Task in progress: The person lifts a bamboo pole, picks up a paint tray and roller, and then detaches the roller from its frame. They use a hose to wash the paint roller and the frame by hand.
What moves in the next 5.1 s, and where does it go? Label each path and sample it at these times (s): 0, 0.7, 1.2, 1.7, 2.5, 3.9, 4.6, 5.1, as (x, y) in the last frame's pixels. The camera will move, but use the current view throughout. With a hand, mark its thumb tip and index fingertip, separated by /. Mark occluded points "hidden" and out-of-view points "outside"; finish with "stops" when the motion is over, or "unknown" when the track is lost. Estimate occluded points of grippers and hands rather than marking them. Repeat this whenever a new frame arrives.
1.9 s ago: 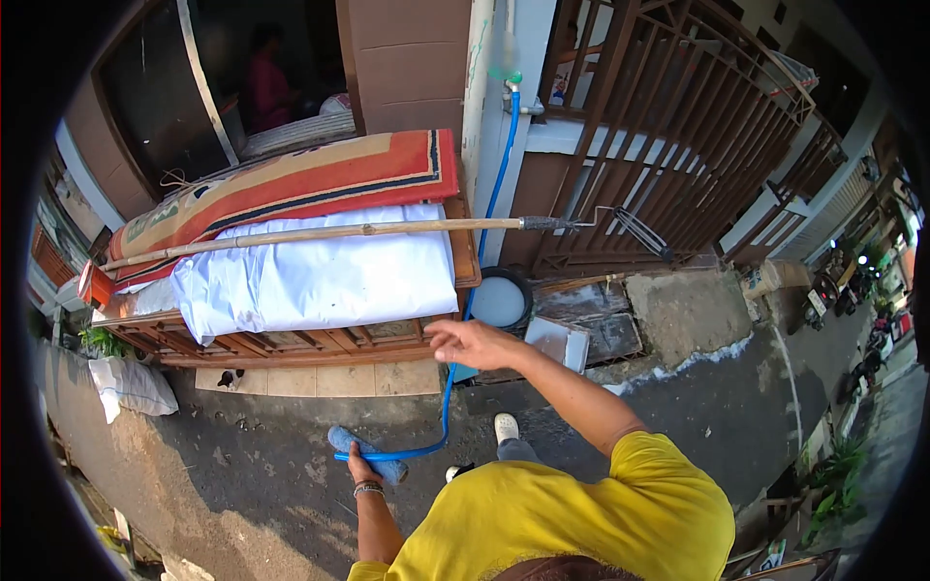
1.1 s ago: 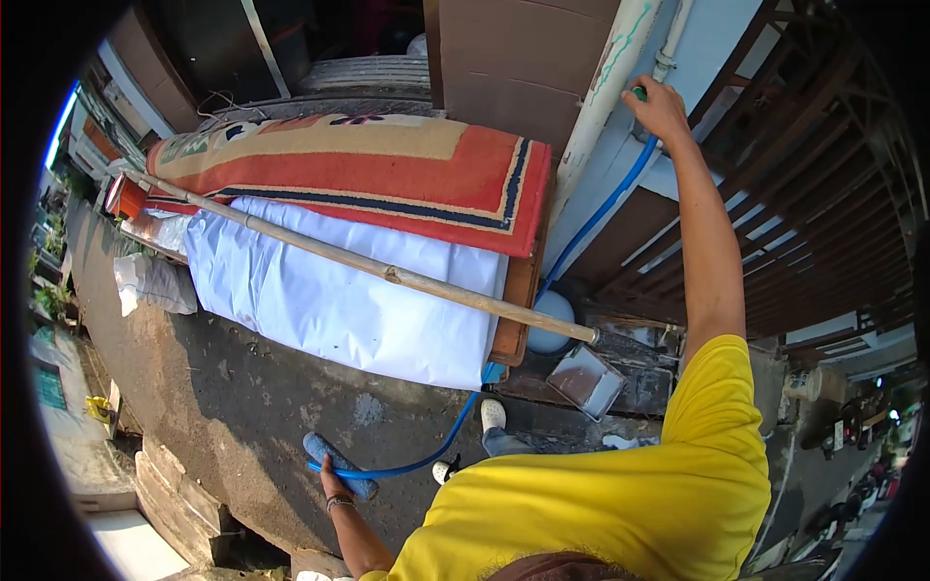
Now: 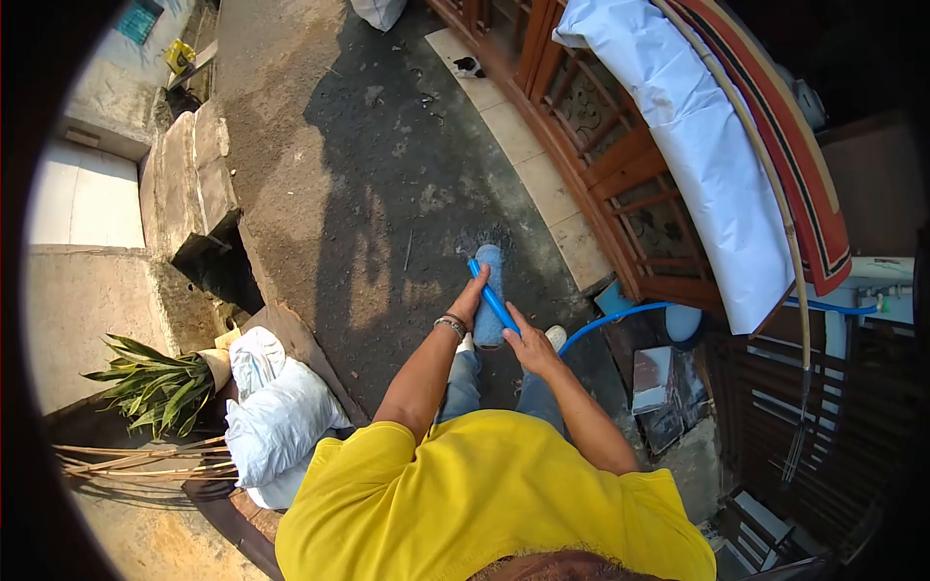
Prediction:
blue paint roller sleeve: (490, 293) (460, 289) (476, 286) (486, 274) (486, 275) (472, 265) (479, 277) (481, 270)
blue water hose: (603, 320) (588, 357) (612, 343) (651, 367) (641, 346) (620, 344) (610, 339) (604, 334)
left hand: (482, 266)/(496, 281) (465, 276)/(470, 281) (480, 278)/(484, 285) (499, 276)/(498, 282) (485, 269)/(507, 286) (488, 266)/(487, 273) (465, 228)/(478, 240) (490, 253)/(491, 257)
right hand: (507, 332)/(514, 303) (498, 377)/(501, 351) (508, 371)/(510, 331) (518, 357)/(518, 324) (496, 338)/(503, 304) (472, 321)/(486, 280) (476, 332)/(486, 298) (484, 314)/(495, 284)

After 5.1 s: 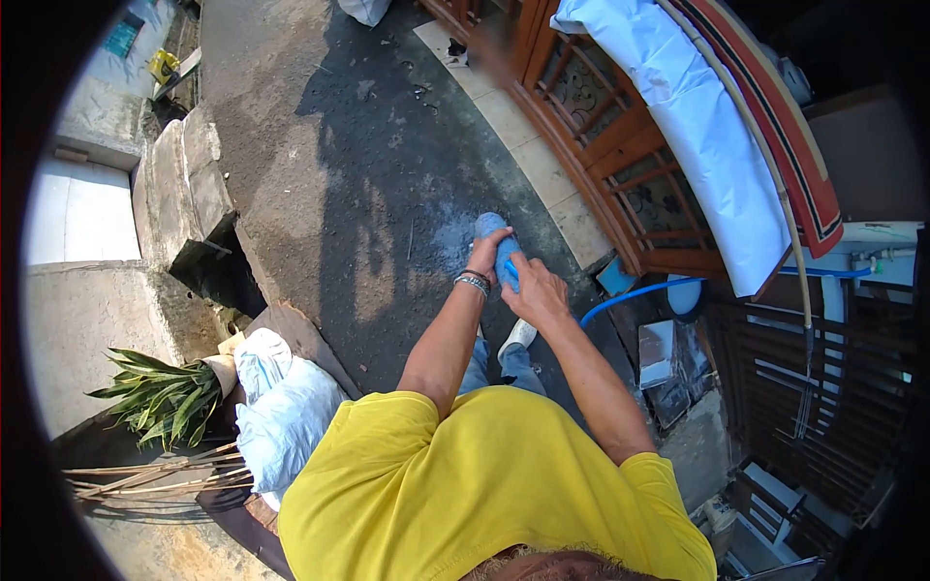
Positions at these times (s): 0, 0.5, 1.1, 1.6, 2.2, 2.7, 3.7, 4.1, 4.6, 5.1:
blue paint roller sleeve: (497, 247) (513, 265) (501, 277) (465, 283) (469, 260) (474, 241) (468, 251) (479, 264) (478, 249) (484, 242)
blue water hose: (625, 296) (629, 288) (619, 289) (594, 287) (617, 288) (623, 288) (612, 284) (609, 282) (612, 281) (641, 302)
left hand: (505, 230)/(505, 235) (512, 246)/(509, 256) (512, 294)/(483, 268) (477, 310)/(454, 276) (483, 288)/(454, 264) (465, 231)/(485, 242) (463, 243)/(477, 245) (475, 247)/(486, 251) (481, 246)/(491, 251) (471, 236)/(496, 247)
right hand: (509, 286)/(517, 256) (520, 264)/(530, 255) (505, 251)/(517, 250) (468, 267)/(480, 264) (475, 247)/(485, 248) (490, 258)/(499, 263) (488, 272)/(498, 271) (493, 267)/(504, 260) stops

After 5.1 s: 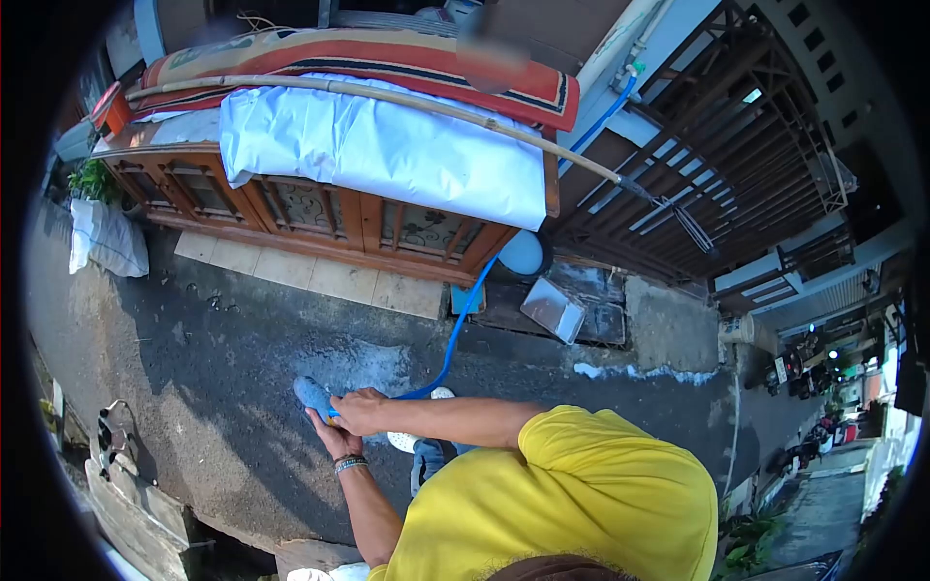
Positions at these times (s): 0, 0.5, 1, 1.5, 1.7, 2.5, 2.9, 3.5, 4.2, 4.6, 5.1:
blue paint roller sleeve: (318, 401) (322, 395) (314, 412) (306, 422) (325, 425) (345, 396) (342, 391) (365, 411) (372, 403) (371, 396) (379, 415)
blue water hose: (456, 328) (447, 335) (433, 337) (424, 354) (410, 357) (407, 341) (424, 331) (432, 336) (429, 334) (436, 335) (450, 329)
left hand: (306, 406)/(329, 395) (328, 403)/(342, 396) (315, 424)/(331, 411) (317, 416)/(323, 413) (301, 412)/(309, 411) (302, 386)/(313, 384) (347, 383)/(354, 385) (328, 394)/(336, 392) (342, 386)/(345, 390) (372, 387)/(379, 380) (368, 407)/(367, 402)
right hand: (338, 421)/(341, 404) (337, 413)/(346, 396) (333, 434)/(329, 407) (341, 442)/(333, 413) (347, 448)/(337, 421) (347, 420)/(349, 393) (364, 416)/(360, 392) (376, 433)/(371, 408) (382, 422)/(376, 397) (381, 415)/(374, 390) (367, 408)/(374, 397)

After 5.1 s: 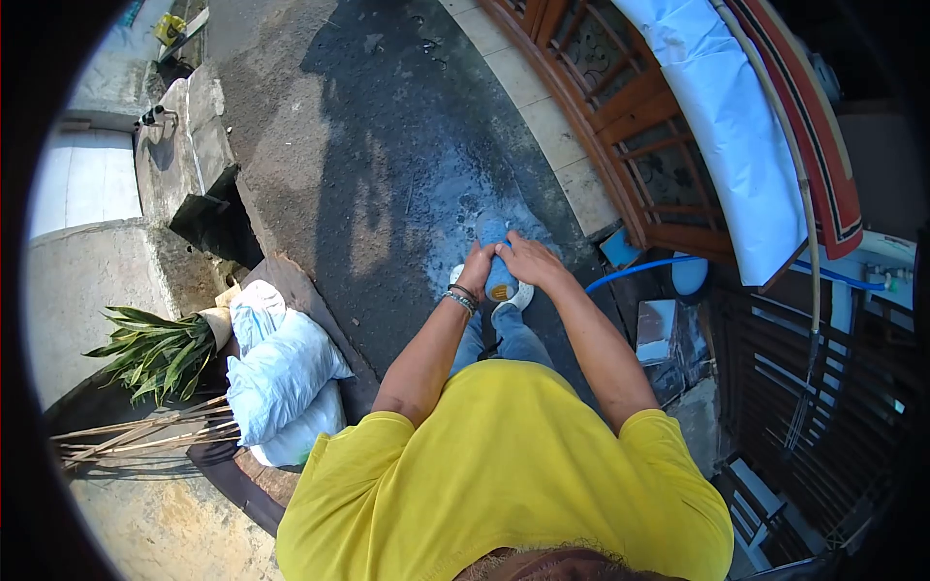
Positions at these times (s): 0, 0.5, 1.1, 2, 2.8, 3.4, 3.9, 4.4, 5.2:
blue paint roller sleeve: (497, 259) (480, 252) (466, 252) (446, 243) (444, 259) (444, 231) (447, 226) (468, 229) (494, 229)
blue water hose: (632, 270) (617, 257) (608, 265) (592, 265) (594, 251) (594, 253) (589, 245) (605, 253) (612, 248)
left hand: (500, 244)/(498, 238) (488, 262)/(460, 227) (472, 287)/(453, 238) (444, 286)/(436, 237) (454, 277)/(447, 248) (455, 259)/(430, 219) (464, 240)/(443, 201) (486, 241)/(469, 203) (507, 240)/(490, 202)
right hand: (502, 246)/(513, 242) (488, 212)/(499, 214) (469, 226)/(485, 227) (455, 217)/(479, 210) (456, 224)/(473, 212) (459, 215)/(462, 191) (465, 238)/(447, 199) (486, 245)/(473, 202) (506, 252)/(507, 200)

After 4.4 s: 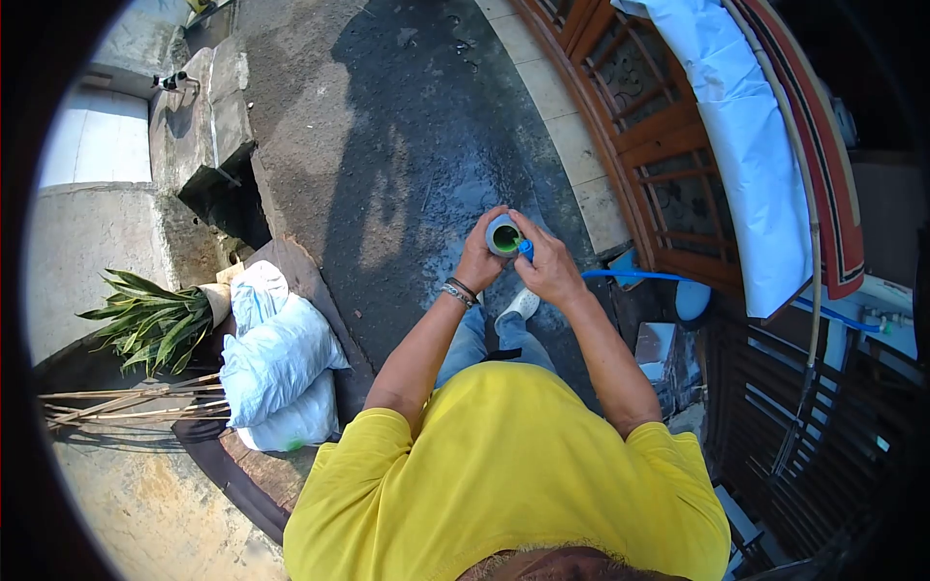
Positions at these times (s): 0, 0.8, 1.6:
blue paint roller sleeve: (503, 235) (528, 238) (507, 210)
left hand: (518, 250)/(507, 211) (539, 251)/(528, 212) (504, 228)/(510, 194)
right hand: (524, 254)/(517, 210) (541, 263)/(547, 212) (546, 263)/(538, 228)

